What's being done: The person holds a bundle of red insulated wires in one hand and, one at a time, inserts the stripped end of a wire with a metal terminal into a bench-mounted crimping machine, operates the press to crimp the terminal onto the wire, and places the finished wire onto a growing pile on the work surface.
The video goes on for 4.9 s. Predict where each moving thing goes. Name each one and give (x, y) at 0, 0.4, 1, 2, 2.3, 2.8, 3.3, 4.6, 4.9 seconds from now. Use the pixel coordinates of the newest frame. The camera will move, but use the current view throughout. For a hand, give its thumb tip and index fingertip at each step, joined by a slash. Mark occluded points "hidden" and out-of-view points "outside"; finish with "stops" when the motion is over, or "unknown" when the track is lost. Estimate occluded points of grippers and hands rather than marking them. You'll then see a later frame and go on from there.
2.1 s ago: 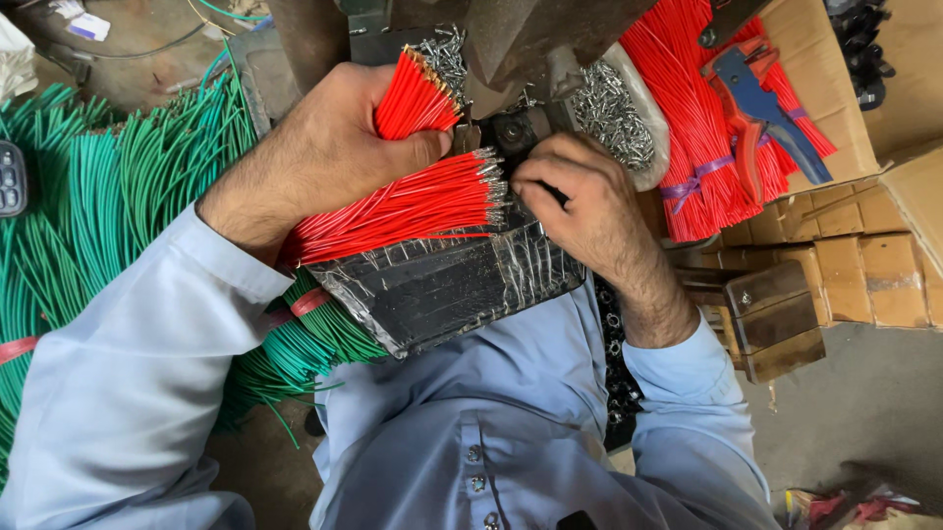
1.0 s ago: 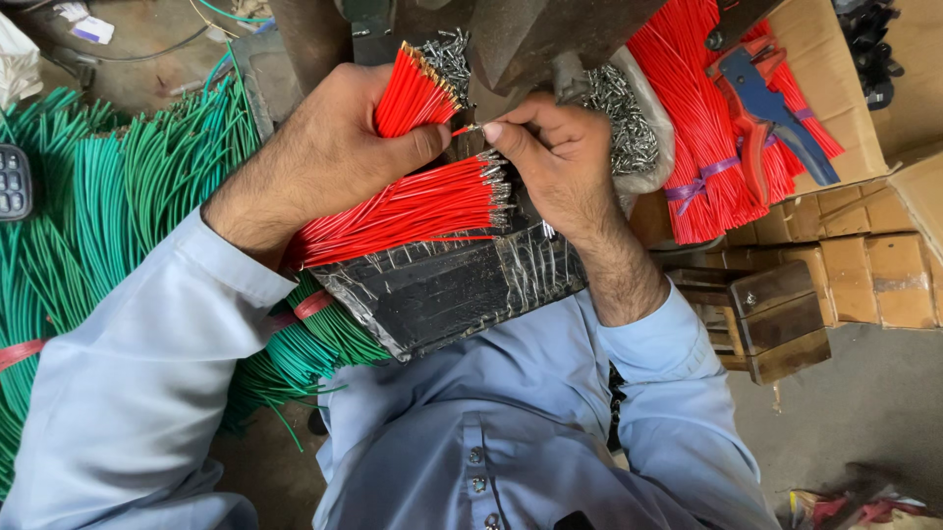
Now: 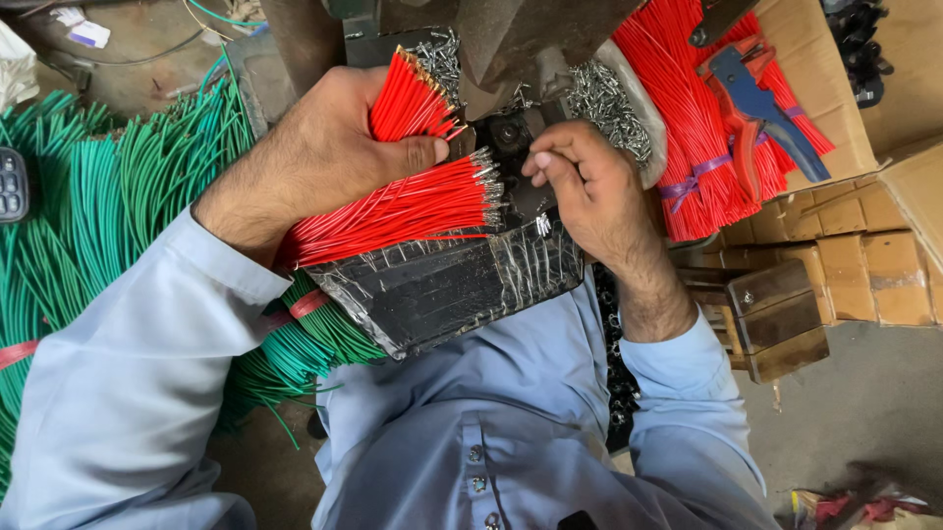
small metal terminal: hidden hidden hidden (480, 124) (470, 127) (469, 145) hidden hidden hidden
small metal terminal: hidden hidden hidden hidden hidden hidden (538, 218) (473, 125) (468, 125)
left hand: (444, 150)/(440, 130) (431, 132)/(435, 115) (432, 135)/(437, 120) (436, 142)/(440, 123) (436, 137)/(435, 125) (439, 144)/(437, 128) (444, 150)/(435, 134) (437, 134)/(439, 121) (429, 135)/(435, 124)
right hand: (542, 156)/(536, 150) (494, 127)/(492, 118) (491, 137)/(486, 126) (502, 128)/(509, 122) (486, 129)/(486, 127) (497, 152)/(491, 141) (541, 223)/(545, 208) (487, 128)/(490, 128) (484, 125)/(487, 124)

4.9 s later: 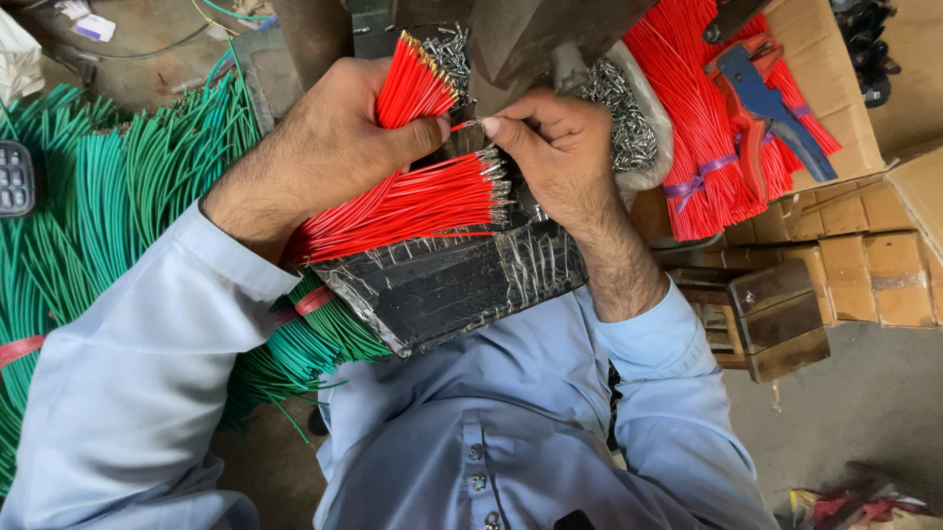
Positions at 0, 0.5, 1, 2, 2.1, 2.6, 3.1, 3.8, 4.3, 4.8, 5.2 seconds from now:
small metal terminal: hidden (557, 200) (529, 174) (471, 121) (471, 121) hidden hidden hidden hidden hidden hidden
small metal terminal: hidden hidden hidden hidden hidden (542, 209) (522, 121) hidden hidden hidden hidden
small metal terminal: hidden hidden hidden hidden hidden hidden hidden hidden (534, 204) (554, 172) (534, 146)
left hand: (435, 131)/(441, 120) (448, 143)/(460, 127) (449, 146)/(455, 133) (438, 133)/(444, 125) (440, 131)/(443, 124) (451, 137)/(452, 125) (441, 134)/(445, 126) (436, 135)/(443, 123) (455, 141)/(448, 127) (449, 138)/(452, 127) (445, 138)/(451, 128)
right hand: (489, 122)/(493, 121) (568, 189)/(565, 171) (546, 147)/(539, 139) (490, 124)/(493, 123) (488, 123)/(492, 121) (554, 219)/(551, 194) (535, 127)/(528, 112) (493, 125)/(493, 123) (541, 211)/(541, 191) (560, 164)/(554, 149) (549, 185)/(558, 172)

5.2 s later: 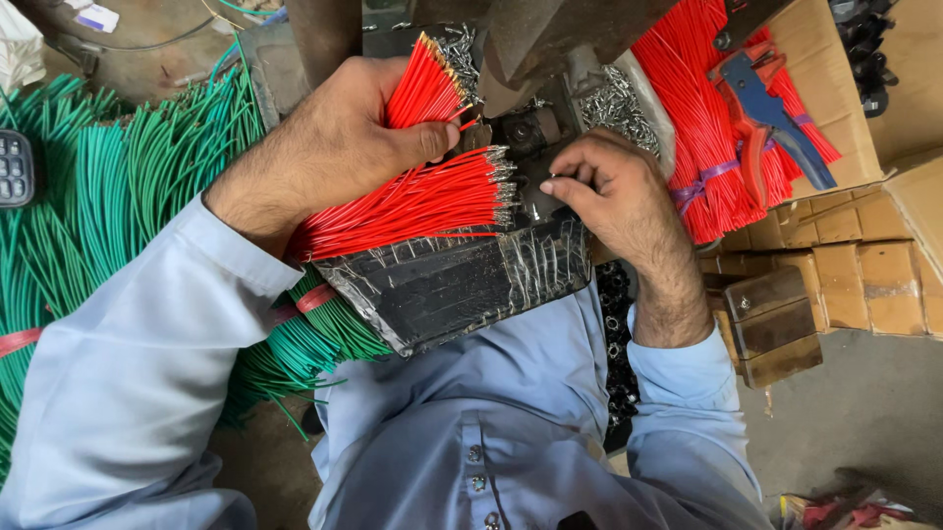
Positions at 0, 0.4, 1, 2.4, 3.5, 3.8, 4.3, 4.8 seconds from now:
small metal terminal: (536, 148) (514, 118) hidden hidden hidden hidden hidden hidden
pinch of metal terminals: hidden hidden hidden hidden (610, 146) (615, 130) (535, 211) (544, 207)
left hand: (449, 138)/(455, 129) (445, 133)/(456, 126) (442, 132)/(448, 125) (447, 139)/(457, 128) (456, 167)/(461, 126) (452, 167)/(457, 122) (452, 162)/(451, 127) (453, 142)/(452, 129)
right hand: (550, 187)/(559, 174) (536, 124)/(527, 113) (502, 126)/(501, 125) (506, 125)/(507, 121) (606, 160)/(597, 129) (621, 119)/(619, 114) (550, 213)/(544, 203) (565, 189)/(562, 174)

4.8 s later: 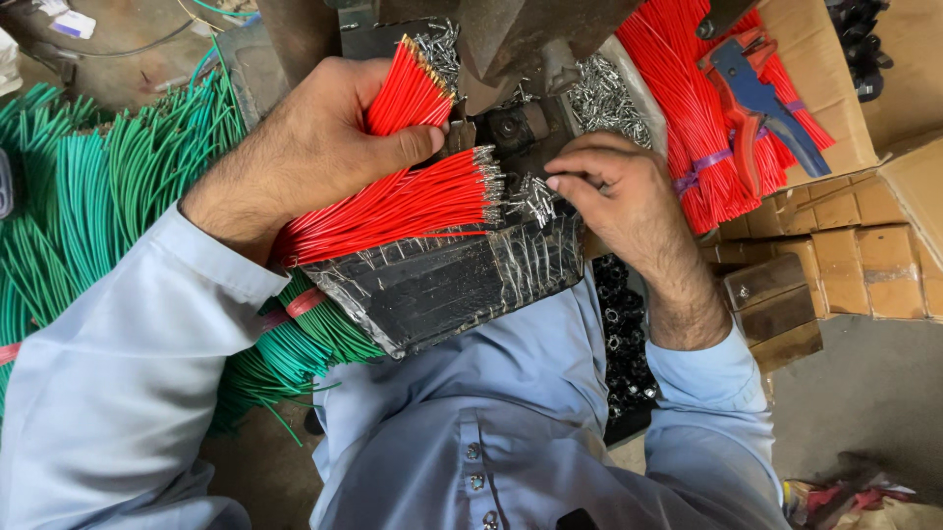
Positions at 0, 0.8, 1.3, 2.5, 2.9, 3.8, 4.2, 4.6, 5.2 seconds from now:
small metal terminal: hidden (556, 167) (491, 119) hidden hidden hidden hidden hidden hidden
small metal terminal: hidden hidden hidden hidden hidden hidden hidden (482, 120) (463, 122)
right hand: (557, 183)/(554, 168) (563, 172)/(564, 163) (514, 124)/(510, 111) (545, 177)/(544, 165) (517, 132)/(507, 119) (516, 154)/(510, 145) (537, 174)/(534, 161) (503, 126)/(500, 117) (484, 127)/(481, 120)

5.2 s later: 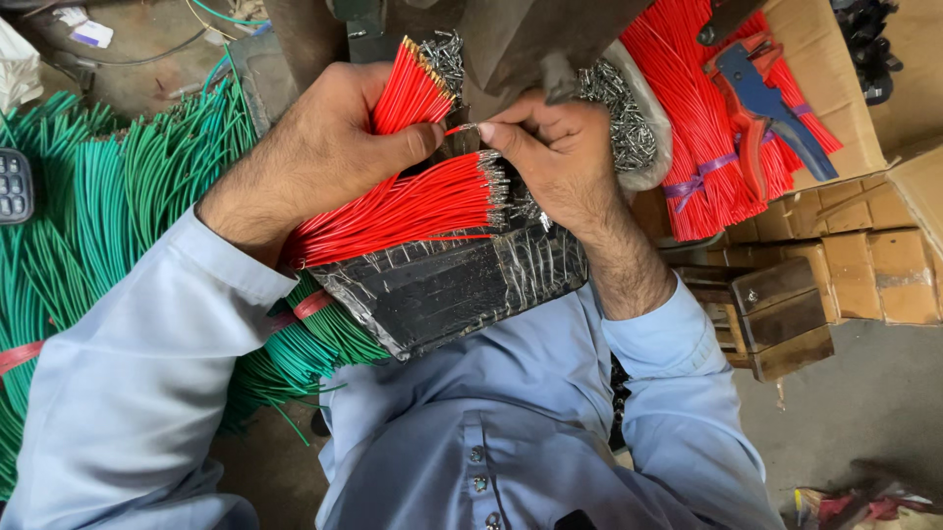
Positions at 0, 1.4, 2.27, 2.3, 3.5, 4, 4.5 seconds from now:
small metal terminal: hidden hidden (538, 178) (540, 175) (486, 124) hidden hidden
left hand: (432, 137)/(431, 127) (435, 138)/(443, 121) (449, 147)/(447, 133) (449, 148)/(446, 134) (438, 136)/(444, 125) (433, 139)/(436, 130) (447, 139)/(449, 126)
right hand: (489, 131)/(486, 124) (493, 128)/(495, 122) (545, 175)/(539, 164) (548, 172)/(541, 161) (505, 126)/(500, 115) (490, 126)/(492, 126) (539, 190)/(536, 178)

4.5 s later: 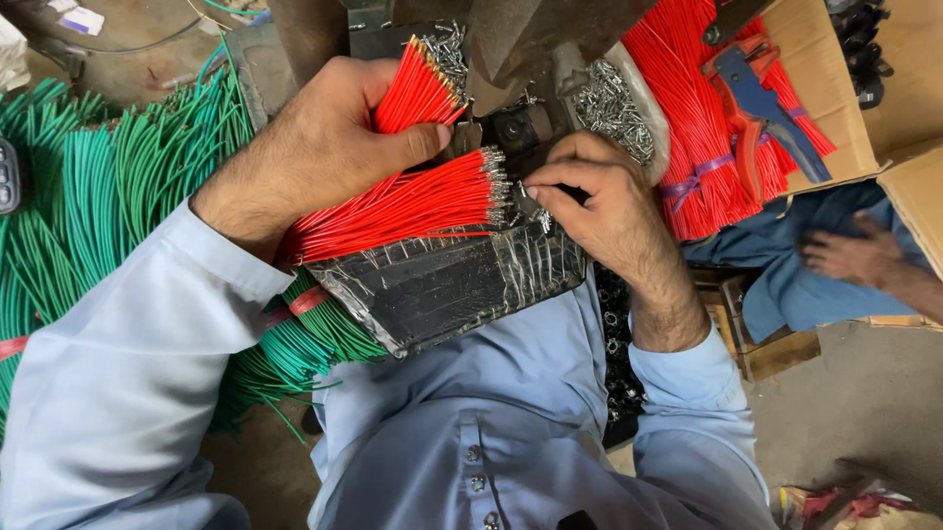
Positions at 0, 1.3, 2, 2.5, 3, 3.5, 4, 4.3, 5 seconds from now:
small metal terminal: hidden hidden hidden hidden hidden (543, 183) (521, 145) (504, 115) (471, 123)
right hand: (536, 188)/(533, 176) (492, 121)/(494, 127) (528, 186)/(528, 170) (497, 125)/(495, 116) (489, 128)/(488, 120) (544, 192)/(548, 173) (542, 122)/(530, 116) (523, 116)/(517, 104) (485, 123)/(484, 117)

